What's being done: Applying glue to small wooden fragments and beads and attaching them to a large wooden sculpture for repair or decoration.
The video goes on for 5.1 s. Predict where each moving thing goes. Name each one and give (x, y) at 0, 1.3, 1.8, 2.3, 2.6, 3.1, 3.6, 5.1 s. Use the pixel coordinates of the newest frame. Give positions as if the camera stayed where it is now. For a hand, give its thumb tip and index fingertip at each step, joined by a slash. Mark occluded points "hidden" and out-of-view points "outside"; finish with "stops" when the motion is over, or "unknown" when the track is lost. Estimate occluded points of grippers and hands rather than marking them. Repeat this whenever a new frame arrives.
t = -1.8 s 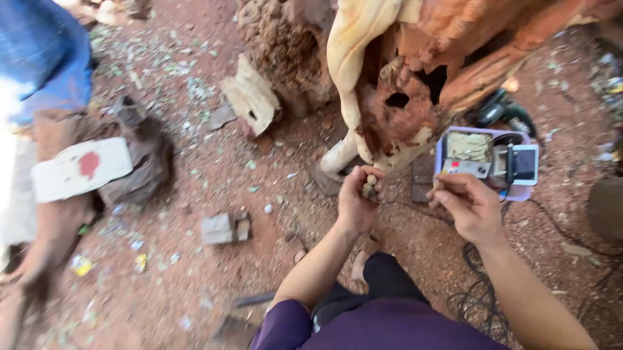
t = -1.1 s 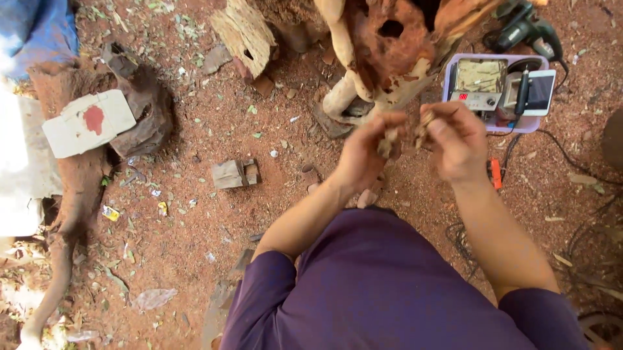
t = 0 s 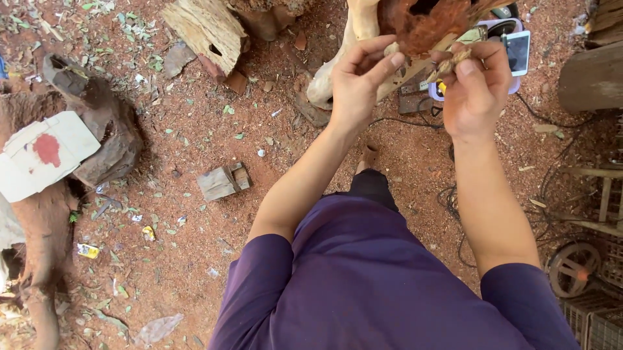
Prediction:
pale carved wooden fragment: (392, 51) hidden hidden outside (406, 2) (399, 4) outside outside
sprig of reddish carved wooden beads: (449, 64) hidden hidden (440, 24) (437, 35) (434, 35) (438, 22) (434, 19)
left hand: (397, 63)/(391, 40) (411, 0)/outside outside (413, 8)/outside (404, 21)/outside (395, 23)/outside (394, 12)/outside (399, 7)/outside
right hand: (464, 66)/(471, 53) (420, 7)/outside (418, 8)/outside (415, 6)/outside (409, 21)/(426, 6) (403, 24)/(419, 8) (410, 6)/outside outside

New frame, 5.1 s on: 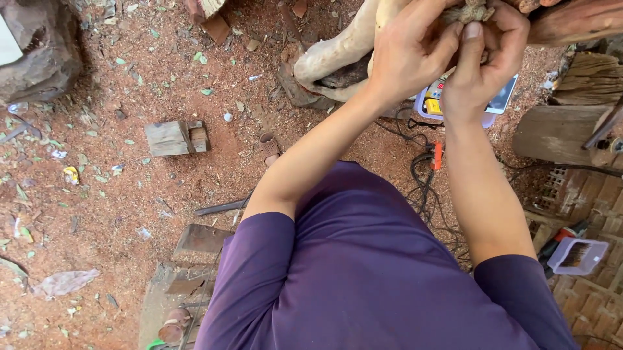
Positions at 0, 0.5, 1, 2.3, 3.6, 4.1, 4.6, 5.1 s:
pale carved wooden fragment: (467, 13) hidden hidden hidden (406, 78) (381, 100) (364, 100) (384, 130)
sprig of reddish carved wooden beads: (483, 56) (485, 58) (485, 62) (496, 59) (469, 82) (420, 83) (412, 95) (418, 140)
left hand: (451, 29)/outside (463, 29)/(457, 29) (464, 39)/(456, 52) (471, 34)/(475, 23) (400, 95)/(398, 60) (385, 116)/(377, 77) (367, 113)/(368, 83) (374, 139)/(381, 125)
right hand: (476, 29)/(488, 8) (477, 28)/(489, 13) (477, 37)/(479, 37) (471, 37)/(506, 17) (455, 99)/(470, 64) (408, 105)/(420, 79) (398, 108)/(408, 91) (392, 145)/(407, 128)

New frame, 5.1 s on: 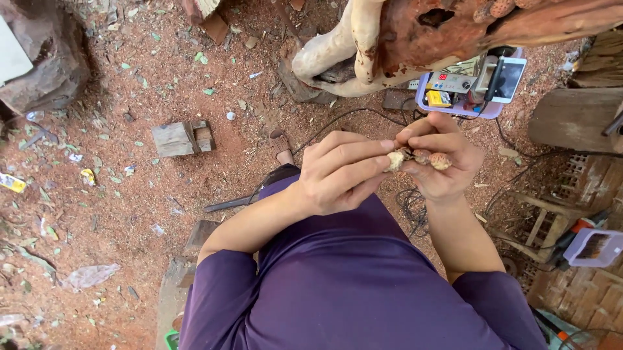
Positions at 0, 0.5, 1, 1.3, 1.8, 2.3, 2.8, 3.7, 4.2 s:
pale carved wooden fragment: (395, 160) (398, 157) (409, 145) (410, 142) (415, 156) (408, 171) (412, 170) (478, 187) (505, 277)
sprig of reddish carved wooden beads: (430, 159) (425, 166) (431, 161) (430, 160) (423, 174) (419, 189) (419, 186) (472, 170) (515, 269)
left hand: (385, 168)/(392, 156) (389, 164)/(396, 152) (396, 154)/(405, 136) (392, 148)/(407, 135) (394, 160)/(410, 154) (399, 166)/(406, 168) (404, 169)/(412, 169) (475, 198)/(476, 183) (499, 277)/(502, 276)
right hand: (403, 163)/(419, 148) (395, 169)/(413, 151) (395, 172)/(413, 153) (403, 166)/(413, 150) (400, 174)/(407, 158) (398, 180)/(404, 171) (399, 180)/(407, 170) (450, 180)/(452, 169) (491, 253)/(491, 247)

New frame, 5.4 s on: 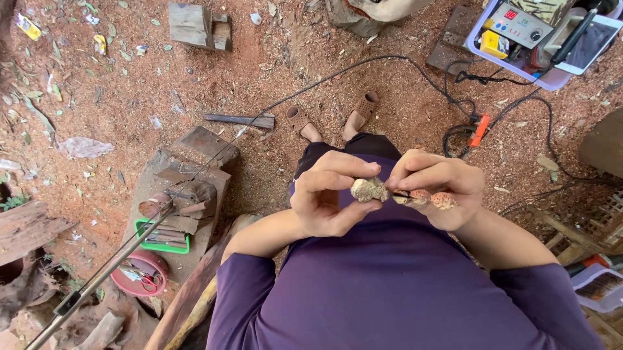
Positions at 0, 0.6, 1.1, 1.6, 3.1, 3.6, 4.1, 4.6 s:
pale carved wooden fragment: (368, 190) (370, 185) (391, 169) (395, 121) (399, 164) (390, 211) (376, 234) (357, 211)
sprig of reddish carved wooden beads: (428, 198) (416, 206) (425, 177) (426, 114) (441, 169) (426, 225) (407, 247) (392, 226)
left hand: (378, 202)/(348, 184) (379, 196)/(348, 180) (381, 188)/(385, 165) (373, 137)/(384, 113) (399, 187)/(393, 173) (385, 208)/(375, 207) (377, 230)/(378, 232) (357, 208)/(359, 211)
right hand: (402, 203)/(403, 185) (400, 198)/(398, 187) (413, 177)/(411, 164) (416, 135)/(418, 116) (426, 180)/(421, 167) (413, 215)/(403, 194) (401, 224)/(402, 222) (386, 205)/(387, 204)

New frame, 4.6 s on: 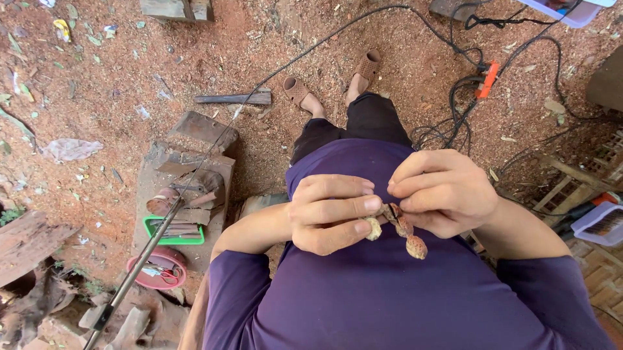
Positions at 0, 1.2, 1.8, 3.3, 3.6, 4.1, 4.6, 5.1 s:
pale carved wooden fragment: (373, 227) (219, 69) (251, 65) (281, 33) stops
sprig of reddish carved wooden beads: (409, 235) (225, 59) (255, 55) (288, 28) stops
small white glue bottle: hidden hidden (252, 1) (301, 11) (300, 12) (297, 15) (295, 16) (313, 6)
left hand: (372, 224)/(374, 227) (223, 63)/(212, 70) (254, 65)/(246, 63) (283, 31)/(283, 27) stops
right hand: (401, 212)/(401, 209) (325, 27)/(322, 19) outside (330, 13)/(318, 2) (329, 13)/(317, 5) (326, 14)/(316, 8) (326, 17)/(316, 11) (343, 10)/outside

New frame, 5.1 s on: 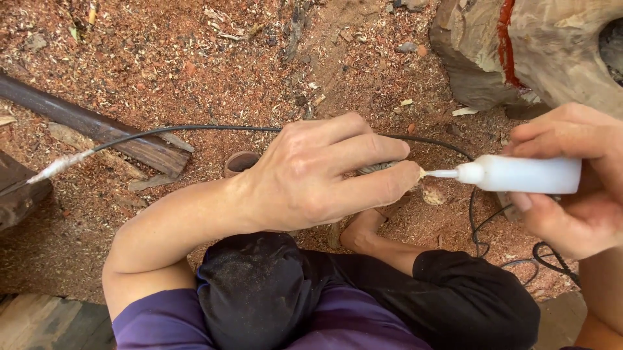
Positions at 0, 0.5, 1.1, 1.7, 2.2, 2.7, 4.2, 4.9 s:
pale carved wooden fragment: (387, 167) (411, 206) (408, 210) (401, 184) (395, 210) (387, 223) (377, 118) (351, 126)
sprig of reddish carved wooden beads: (430, 192) (439, 217) (437, 219) (432, 199) (433, 220) (430, 241) (412, 84) (386, 103)
small white glue bottle: (521, 175) (519, 170) (512, 148) (451, 114) (448, 119) (468, 123) (492, 134) (454, 110)
left hand: (396, 172)/(409, 170) (404, 199)/(408, 204) (399, 203)/(405, 209) (393, 178)/(396, 177) (393, 209)/(391, 208) (390, 226)/(386, 223) (383, 112)/(390, 105) (359, 122)/(370, 117)
right hand: (521, 192)/(533, 143) (519, 189)/(534, 149) (507, 170)/(539, 133) (449, 135)/(467, 105) (448, 140)/(465, 111) (462, 144)/(496, 113) (483, 155)/(527, 126) (446, 122)/(470, 102)

